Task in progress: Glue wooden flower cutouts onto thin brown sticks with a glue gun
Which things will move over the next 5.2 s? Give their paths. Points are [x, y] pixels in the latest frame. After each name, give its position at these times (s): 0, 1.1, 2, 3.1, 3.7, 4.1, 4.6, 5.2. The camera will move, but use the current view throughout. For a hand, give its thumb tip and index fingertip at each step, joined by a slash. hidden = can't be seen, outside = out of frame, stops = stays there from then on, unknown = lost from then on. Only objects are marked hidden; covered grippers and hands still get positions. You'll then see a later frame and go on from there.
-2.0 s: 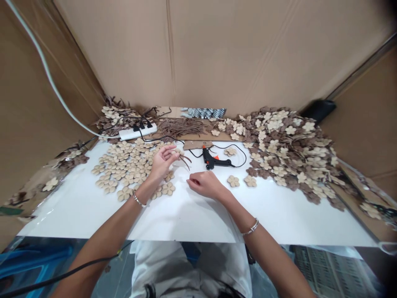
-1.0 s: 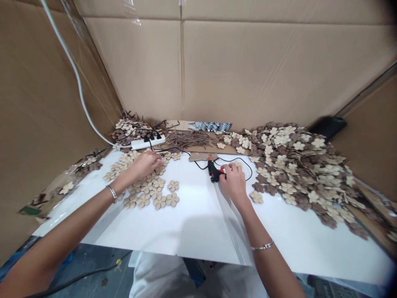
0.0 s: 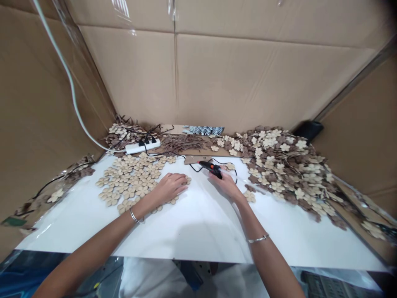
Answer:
black hot glue gun: [212, 169] [204, 179] [207, 175] [208, 171] [213, 172] stops
thin brown sticks: hidden hidden hidden hidden [176, 143] [187, 136] [194, 187] [194, 178]
left hand: [187, 188]/[188, 182] [186, 195]/[189, 184] [185, 196]/[188, 184] [185, 191]/[186, 186] [180, 149]/[175, 146] [189, 137]/[185, 139] [198, 188]/[194, 188] [189, 180]/[188, 178]
right hand: [211, 173]/[210, 173] [205, 185]/[207, 186] [208, 180]/[211, 183] [217, 174]/[214, 168] [217, 170]/[215, 172] [217, 168]/[215, 171] [207, 176]/[203, 175] [203, 178]/[200, 185]

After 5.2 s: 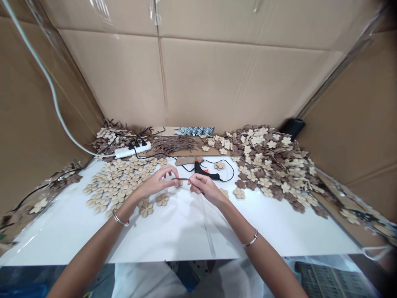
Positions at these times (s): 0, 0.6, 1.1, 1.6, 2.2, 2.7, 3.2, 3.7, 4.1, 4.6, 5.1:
thin brown sticks: [183, 179] [185, 180] [186, 187] [187, 191] [185, 191] [178, 181] [178, 185] [184, 193] [185, 194] [183, 191] [175, 178]
left hand: [179, 181]/[178, 179] [182, 182]/[185, 179] [184, 179]/[185, 179] [182, 177]/[184, 179] [183, 180]/[181, 183] [175, 173]/[174, 176] [175, 173]/[175, 179] [181, 178]/[180, 185] [181, 179]/[179, 184] [179, 177]/[178, 182] [171, 168]/[169, 172]
right hand: [191, 179]/[189, 185] [188, 181]/[187, 184] [187, 182]/[188, 186] [186, 184]/[187, 187] [185, 183]/[181, 188] [184, 185]/[179, 190] [185, 183]/[184, 185] [183, 186]/[179, 191] [183, 185]/[180, 190] stops

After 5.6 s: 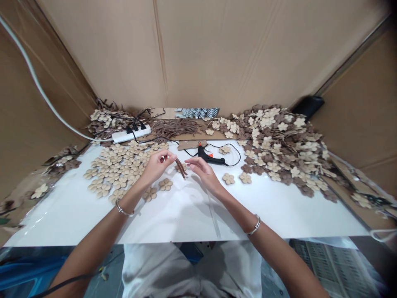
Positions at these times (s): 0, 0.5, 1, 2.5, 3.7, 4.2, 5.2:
thin brown sticks: [181, 168] [185, 175] [187, 181] [189, 176] [186, 172] [186, 173] [183, 170]
left hand: [177, 156]/[175, 161] [185, 164]/[182, 170] [186, 165]/[183, 170] [177, 162]/[178, 162] [178, 163]/[179, 165] stops
right hand: [191, 166]/[186, 164] [189, 169]/[186, 174] [186, 172]/[184, 177] [184, 167]/[187, 171] [181, 166]/[183, 171] [181, 167]/[183, 173] [186, 171]/[180, 166]

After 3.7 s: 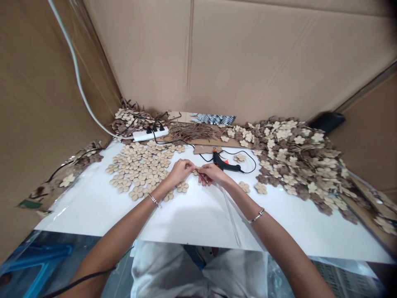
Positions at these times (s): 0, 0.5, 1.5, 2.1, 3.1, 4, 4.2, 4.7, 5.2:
pale wooden flower cutout: [195, 171] [195, 172] [195, 172] [196, 172] [198, 170] [203, 169] [203, 169] [201, 167] [200, 164]
left hand: [195, 167]/[195, 168] [196, 167]/[195, 168] [195, 168]/[194, 167] [196, 167]/[193, 167] [200, 167]/[197, 166] [203, 168]/[200, 171] [202, 168]/[200, 170] [202, 167]/[198, 170] [200, 164]/[194, 167]
right hand: [197, 170]/[200, 175] [197, 171]/[200, 177] [203, 175]/[196, 170] [203, 174]/[197, 170] [206, 168]/[203, 164] [205, 170]/[203, 170] stops

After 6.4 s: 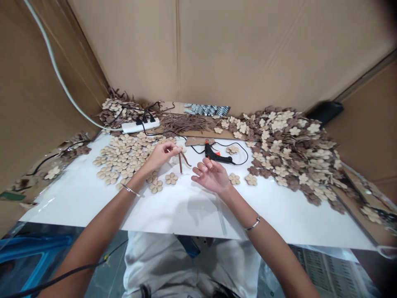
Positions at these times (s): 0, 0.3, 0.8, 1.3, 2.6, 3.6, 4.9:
pale wooden flower cutout: [182, 150] [181, 148] [138, 104] hidden hidden hidden hidden
thin brown sticks: [182, 161] [182, 161] [145, 115] hidden hidden hidden hidden
left hand: [182, 149]/[178, 153] [181, 149]/[177, 152] [141, 107]/[140, 111] [187, 147]/[188, 146] [187, 159]/[188, 162] [186, 156]/[189, 155] [188, 157]/[190, 157]
right hand: [209, 159]/[209, 169] [203, 157]/[207, 166] [198, 161]/[200, 167] [204, 154]/[200, 154] [195, 163]/[186, 158] [196, 171]/[188, 159] [204, 157]/[188, 154]

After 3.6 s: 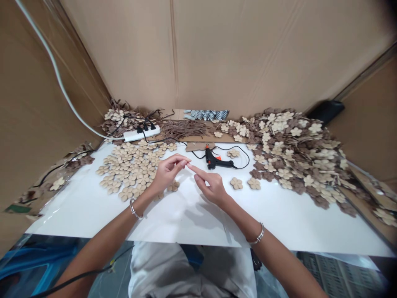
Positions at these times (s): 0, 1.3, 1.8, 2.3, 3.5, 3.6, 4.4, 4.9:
right hand: [197, 178]/[188, 166] [204, 163]/[188, 161] [198, 169]/[186, 164] [202, 164]/[188, 161] [195, 172]/[188, 163] [195, 173]/[188, 163] [198, 169]/[189, 163] [201, 167]/[191, 162]

